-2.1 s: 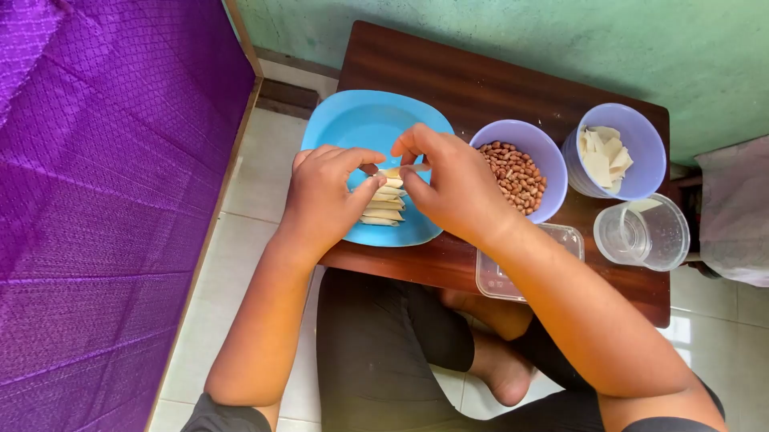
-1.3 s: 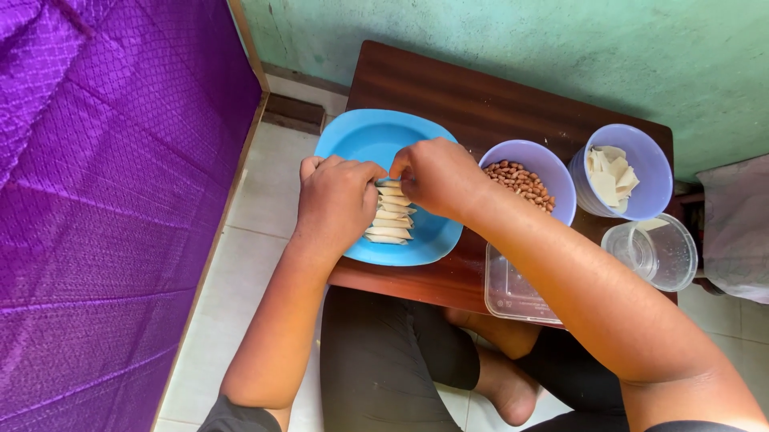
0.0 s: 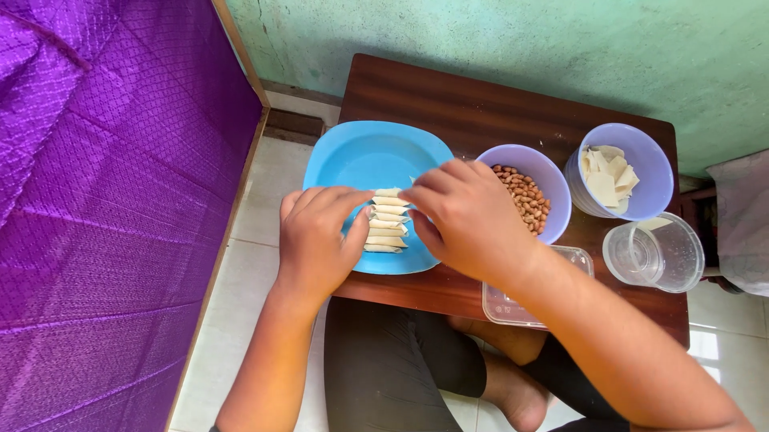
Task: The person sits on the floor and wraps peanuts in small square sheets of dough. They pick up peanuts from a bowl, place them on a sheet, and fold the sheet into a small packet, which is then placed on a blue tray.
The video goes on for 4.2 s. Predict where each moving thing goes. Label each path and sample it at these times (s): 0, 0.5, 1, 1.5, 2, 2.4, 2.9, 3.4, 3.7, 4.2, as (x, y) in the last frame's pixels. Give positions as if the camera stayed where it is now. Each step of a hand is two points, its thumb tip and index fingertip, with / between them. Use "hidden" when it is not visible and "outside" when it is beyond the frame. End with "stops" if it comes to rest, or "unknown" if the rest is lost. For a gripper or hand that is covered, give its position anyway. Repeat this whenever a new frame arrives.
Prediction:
handful of peanuts: hidden hidden hidden hidden hidden hidden hidden (528, 215) (507, 197) (486, 200)
left hand: (364, 208)/(374, 196) (381, 286)/(383, 268) (459, 358)/(468, 341) outside outside outside (529, 369)/(539, 326) (500, 221)/(506, 178) (501, 222)/(495, 166) (477, 216)/(474, 173)
right hand: (416, 210)/(410, 199) (489, 330)/(480, 314) (570, 408)/(575, 397) outside outside outside (637, 431)/(661, 399) (535, 240)/(542, 191) (499, 228)/(510, 177) (493, 217)/(498, 175)

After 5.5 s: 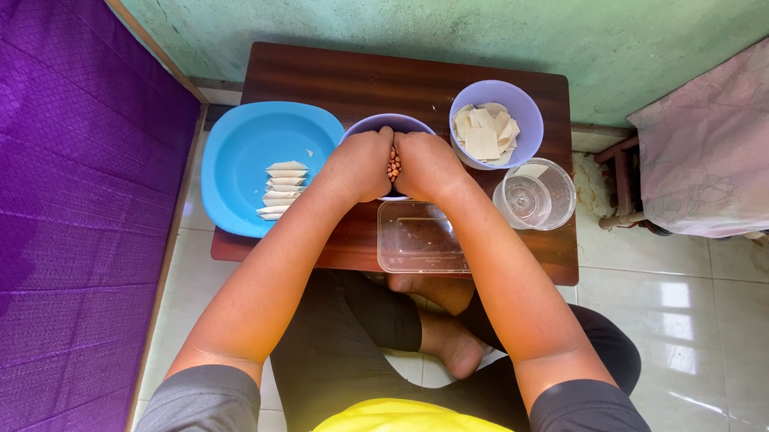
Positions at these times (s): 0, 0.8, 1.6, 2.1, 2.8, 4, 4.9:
left hand: (380, 173)/(383, 146) (382, 170)/(385, 147) (380, 168)/(385, 146) (381, 168)/(383, 152) (382, 168)/(388, 146) (371, 180)/(383, 163) (376, 163)/(371, 164)
right hand: (402, 169)/(398, 157) (396, 168)/(395, 154) (395, 169)/(396, 154) (395, 170)/(398, 156) (392, 168)/(398, 151) (412, 183)/(405, 171) (414, 164)/(414, 158)

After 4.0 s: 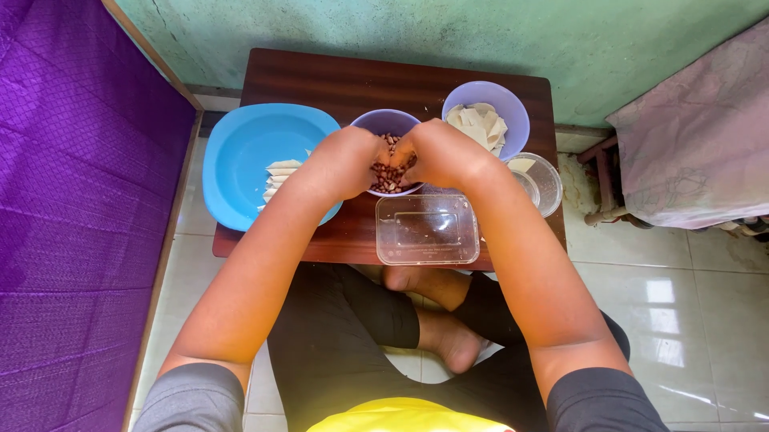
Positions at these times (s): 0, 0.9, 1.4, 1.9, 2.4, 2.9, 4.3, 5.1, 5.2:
handful of peanuts: (389, 162) (393, 165) (386, 156) (375, 152) stops
left hand: (368, 178)/(379, 162) (372, 162)/(366, 164) (363, 164)/(369, 153) (372, 175)/(384, 126) (357, 152)/(370, 109) (357, 173)/(363, 133) (374, 182)/(358, 131) (378, 178)/(377, 141) (387, 180)/(384, 148)
right hand: (407, 179)/(400, 169) (409, 163)/(408, 158) (413, 165)/(406, 155) (409, 183)/(407, 177) (408, 179)/(405, 176) (406, 178)/(403, 177) (402, 156)/(404, 148) (398, 171)/(402, 165) (399, 173)/(402, 168)

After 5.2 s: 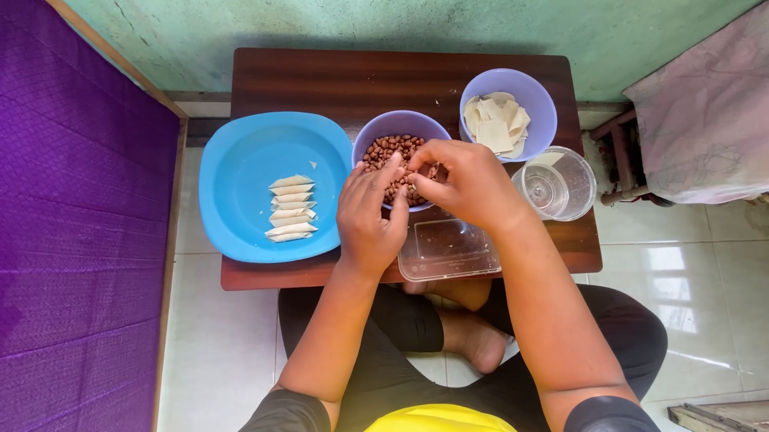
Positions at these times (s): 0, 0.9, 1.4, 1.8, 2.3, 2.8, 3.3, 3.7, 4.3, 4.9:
single peanut: (407, 173) (416, 179) (429, 174) hidden hidden hidden hidden hidden hidden hidden
left hand: (404, 185)/(400, 153) (414, 179)/(412, 173) (398, 180)/(414, 170) (379, 186)/(396, 155) (370, 194)/(376, 159) (371, 195)/(376, 162) (371, 194)/(377, 164) (373, 195)/(380, 164) (373, 195)/(377, 157) (373, 194)/(376, 153)
right hand: (417, 178)/(420, 172) (430, 182)/(426, 181) (439, 175)/(437, 174) (423, 185)/(424, 174) (411, 179)/(406, 150) (408, 175)/(401, 151) (397, 185)/(380, 168) (412, 168)/(401, 139) (411, 199)/(406, 198) (417, 163)/(409, 146)

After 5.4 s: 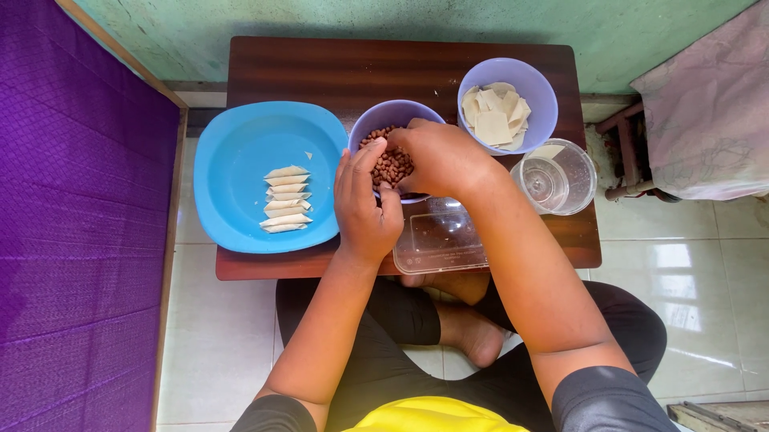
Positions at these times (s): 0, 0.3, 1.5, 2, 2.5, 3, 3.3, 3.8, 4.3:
handful of peanuts: (392, 162) (392, 162) (421, 181) (422, 173) (433, 166) (433, 174) (446, 158) hidden hidden
square dough sheet: (493, 127) (493, 127) (493, 127) (493, 127) (493, 127) (493, 127) (493, 127) (493, 127) (505, 145)
left hand: (379, 183)/(385, 142) (394, 183)/(400, 167) (385, 167)/(378, 167) (395, 176)/(388, 141) (398, 160)/(398, 149) (388, 176)/(390, 166) (384, 171)/(386, 162) (472, 153)/(471, 156) (480, 136)/(482, 130)
right hand: (403, 188)/(396, 150) (424, 177)/(418, 164) (419, 172)/(418, 157) (418, 183)/(413, 138) (417, 163)/(419, 147) (424, 178)/(413, 161) (419, 183)/(411, 162) (539, 148)/(535, 134) (563, 161)/(558, 142)

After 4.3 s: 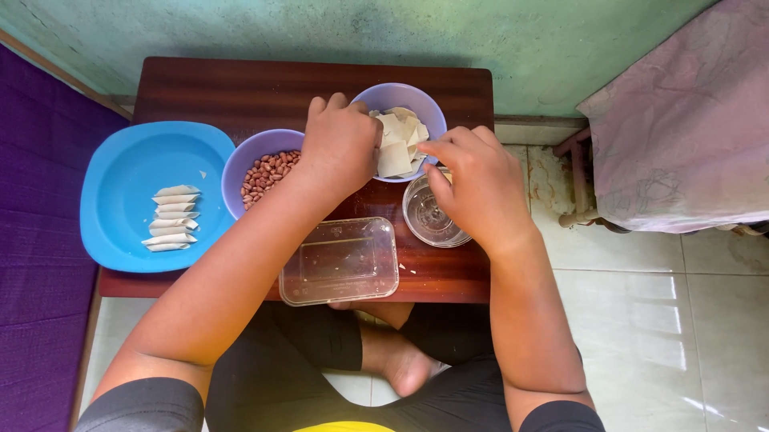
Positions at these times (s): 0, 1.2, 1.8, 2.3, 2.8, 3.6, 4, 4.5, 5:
square dough sheet: (393, 158) (407, 340) (388, 333) (377, 326) (385, 316) (373, 312) (352, 303) (349, 311) (360, 332)
left hand: (369, 150)/(368, 144) (382, 334)/(385, 324) (377, 337)/(374, 331) (370, 331)/(366, 325) (373, 316)/(372, 312) (354, 337)/(357, 314) (356, 324)/(358, 304) (353, 329)/(355, 309) (352, 345)/(354, 310)
right hand: (430, 172)/(421, 153) (424, 328)/(431, 312) (394, 347)/(395, 324) (395, 332)/(397, 335) (408, 320)/(405, 327) (400, 312)/(396, 317) (381, 302)/(377, 309) (363, 312)/(364, 323) (382, 329)/(379, 340)

